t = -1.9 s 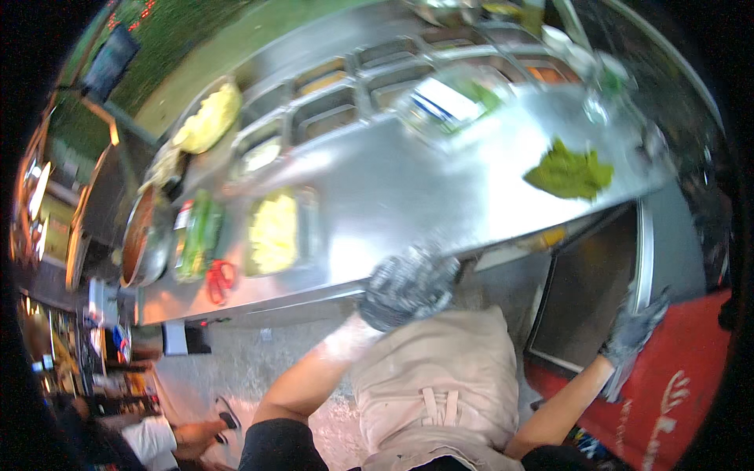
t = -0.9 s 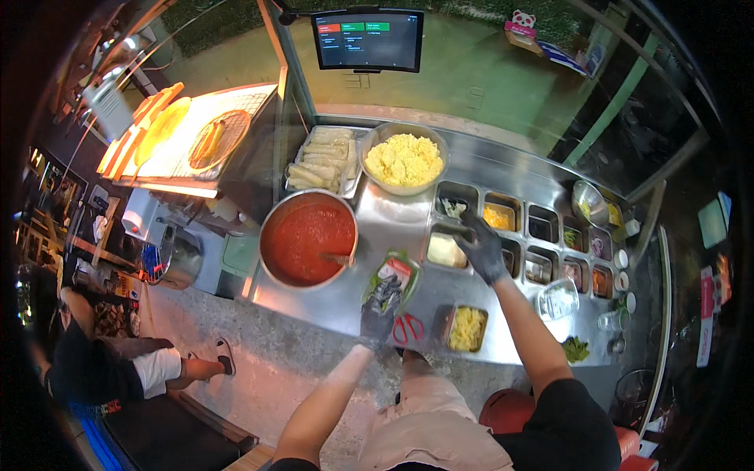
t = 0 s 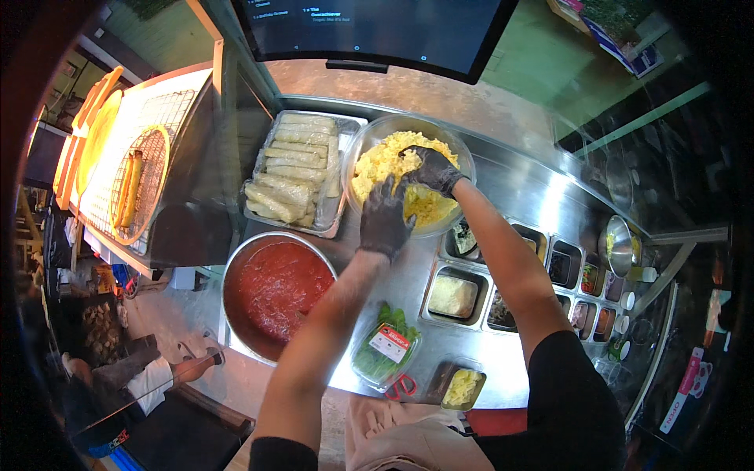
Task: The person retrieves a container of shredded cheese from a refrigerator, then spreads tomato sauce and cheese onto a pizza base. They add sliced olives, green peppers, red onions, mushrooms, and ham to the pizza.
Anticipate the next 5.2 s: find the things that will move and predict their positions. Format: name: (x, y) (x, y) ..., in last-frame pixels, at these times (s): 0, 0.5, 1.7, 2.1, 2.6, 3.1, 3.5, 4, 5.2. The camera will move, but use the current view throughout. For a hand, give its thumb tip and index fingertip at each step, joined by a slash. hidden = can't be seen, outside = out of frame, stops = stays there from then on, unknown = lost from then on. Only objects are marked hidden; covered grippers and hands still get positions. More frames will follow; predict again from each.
handful of shredded cheese: hidden hidden hidden hidden (399, 204) (413, 205) (424, 212) outside outside
left hand: (411, 215)/(403, 181) (378, 177)/(385, 152) (369, 180)/(372, 149) (371, 180)/(376, 150) (371, 180)/(377, 151) (402, 193)/(389, 170) (430, 211)/(426, 189) outside outside
right hand: (402, 178)/(404, 155) (396, 163)/(393, 132) (385, 216)/(397, 206) (389, 230)/(398, 214) (380, 227)/(390, 219) (406, 184)/(394, 187) (431, 190)/(414, 187) outside outside

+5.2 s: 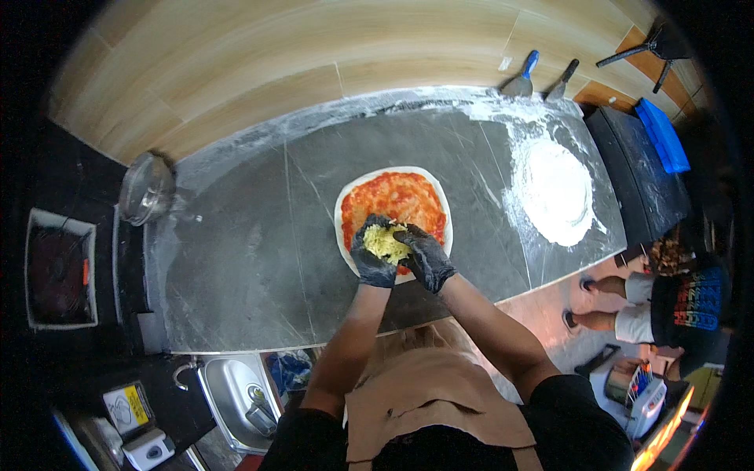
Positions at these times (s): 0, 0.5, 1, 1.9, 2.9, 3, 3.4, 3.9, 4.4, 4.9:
handful of shredded cheese: (384, 241) (359, 225) (342, 221) (320, 222) (330, 232) (331, 229) (374, 234) (410, 235) (394, 225) (394, 225)
left hand: (366, 229)/(376, 217) (346, 214)/(356, 205) (327, 212)/(339, 201) (307, 216)/(319, 205) (319, 223)/(330, 211) (318, 224)/(329, 211) (367, 216)/(377, 219) (402, 209)/(407, 211) (356, 233)/(364, 235) (333, 233)/(341, 230)
right hand: (398, 232)/(391, 227) (432, 210)/(433, 203) (386, 193)/(385, 186) (375, 238)/(369, 230) (388, 243)/(383, 239) (395, 244)/(390, 239) (426, 235)/(418, 225) (424, 248)/(425, 233) (435, 193)/(433, 185) (404, 187)/(402, 182)

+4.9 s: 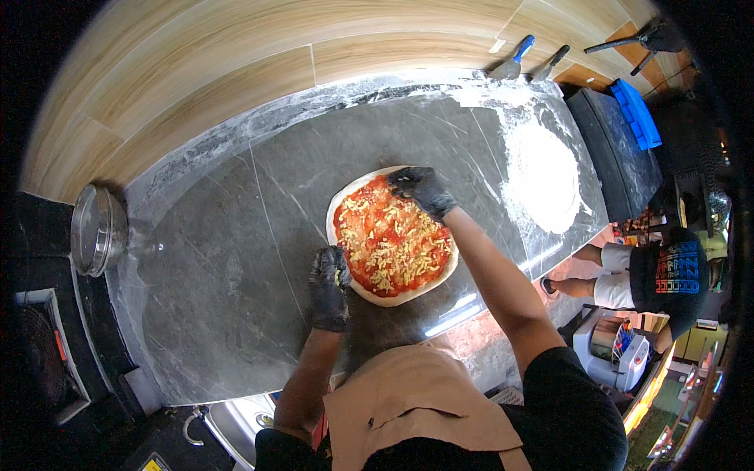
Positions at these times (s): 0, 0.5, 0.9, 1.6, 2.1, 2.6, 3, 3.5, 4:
left hand: (325, 254)/(333, 249) (318, 247)/(321, 237) (413, 243)/(418, 234) (351, 241)/(357, 223) (366, 271)/(365, 232) (380, 271)/(375, 240) (364, 317)/(360, 309) (387, 267)/(399, 253) (448, 392)/(454, 390)
right hand: (394, 190)/(391, 183) (377, 215)/(367, 202) (396, 256)/(387, 246) (389, 182)/(385, 173) (394, 240)/(385, 229) (441, 236)/(439, 221) (427, 254)/(422, 242) (436, 279)/(435, 263) (495, 406)/(496, 400)

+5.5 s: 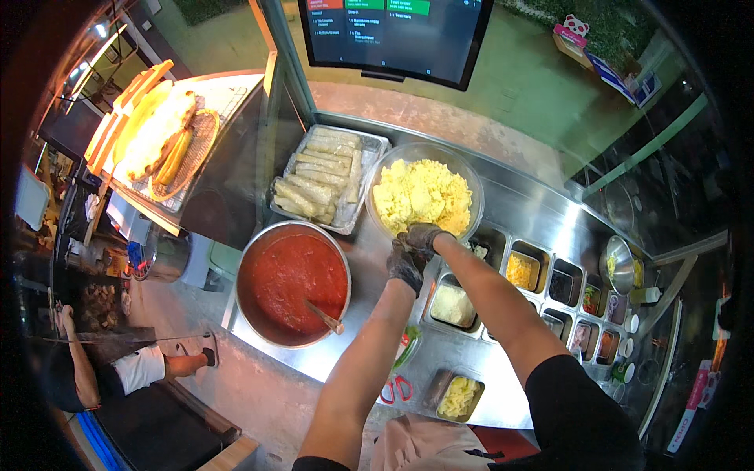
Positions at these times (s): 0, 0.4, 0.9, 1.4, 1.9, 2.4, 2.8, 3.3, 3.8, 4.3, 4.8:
handful of shredded cheese: hidden (408, 243) (424, 212) (337, 447) outside outside outside outside outside stops
left hand: (393, 239)/(408, 231) (395, 239)/(408, 230) (395, 326)/(397, 309) (358, 426)/(331, 408) outside outside outside outside outside outside outside
right hand: (399, 238)/(408, 238) (394, 234)/(405, 238) (416, 196)/(417, 203) (348, 380)/(337, 375) outside outside outside outside outside outside outside

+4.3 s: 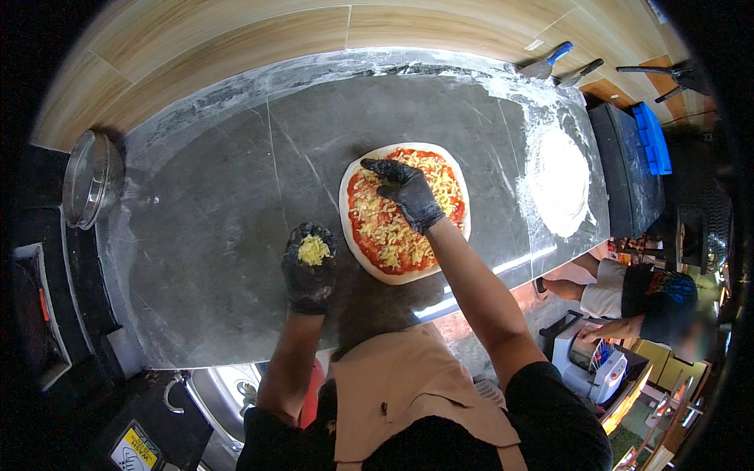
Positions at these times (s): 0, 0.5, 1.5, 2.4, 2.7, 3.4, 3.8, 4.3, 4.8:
handful of shredded cheese: (312, 250) (317, 247) (398, 234) (395, 235) (410, 226) stops
left hand: (309, 238)/(318, 231) (303, 235)/(314, 227) (401, 210)/(407, 207) (374, 213)/(384, 204) (390, 218)/(397, 207) (411, 197)/(426, 159) (376, 226)/(379, 217) (350, 256)/(350, 251) (465, 349)/(470, 344)
right hand: (382, 187)/(370, 165) (372, 204)/(363, 191) (419, 249)/(414, 235) (417, 247)/(412, 235) (415, 232)/(410, 220) (448, 195)/(441, 180) (428, 218)/(420, 205) (439, 246)/(440, 222) (498, 412)/(504, 405)

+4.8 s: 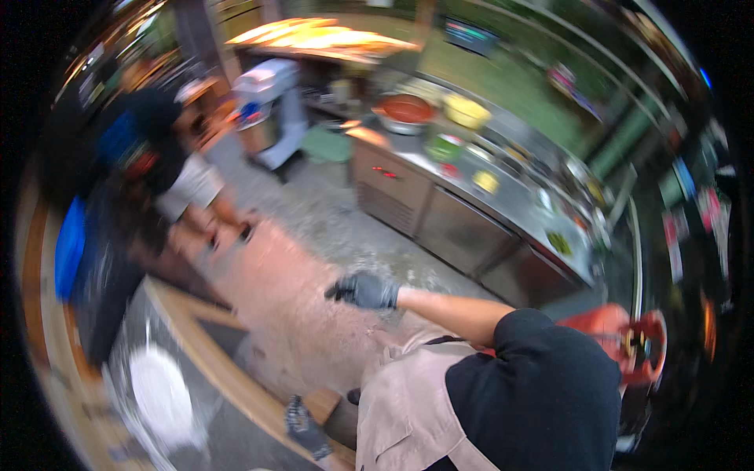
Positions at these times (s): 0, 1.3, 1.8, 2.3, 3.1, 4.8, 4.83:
handful of sliced black olives: hidden (528, 189) (536, 167) (405, 274) outside outside outside
left hand: (302, 405)/(297, 398) (440, 258)/(434, 255) (455, 243)/(450, 243) (402, 277)/(396, 268) outside stops
right hand: (340, 300)/(330, 296) (527, 185)/(528, 185) (537, 164)/(534, 164) (405, 274)/(398, 275) (282, 470)/(284, 470) stops

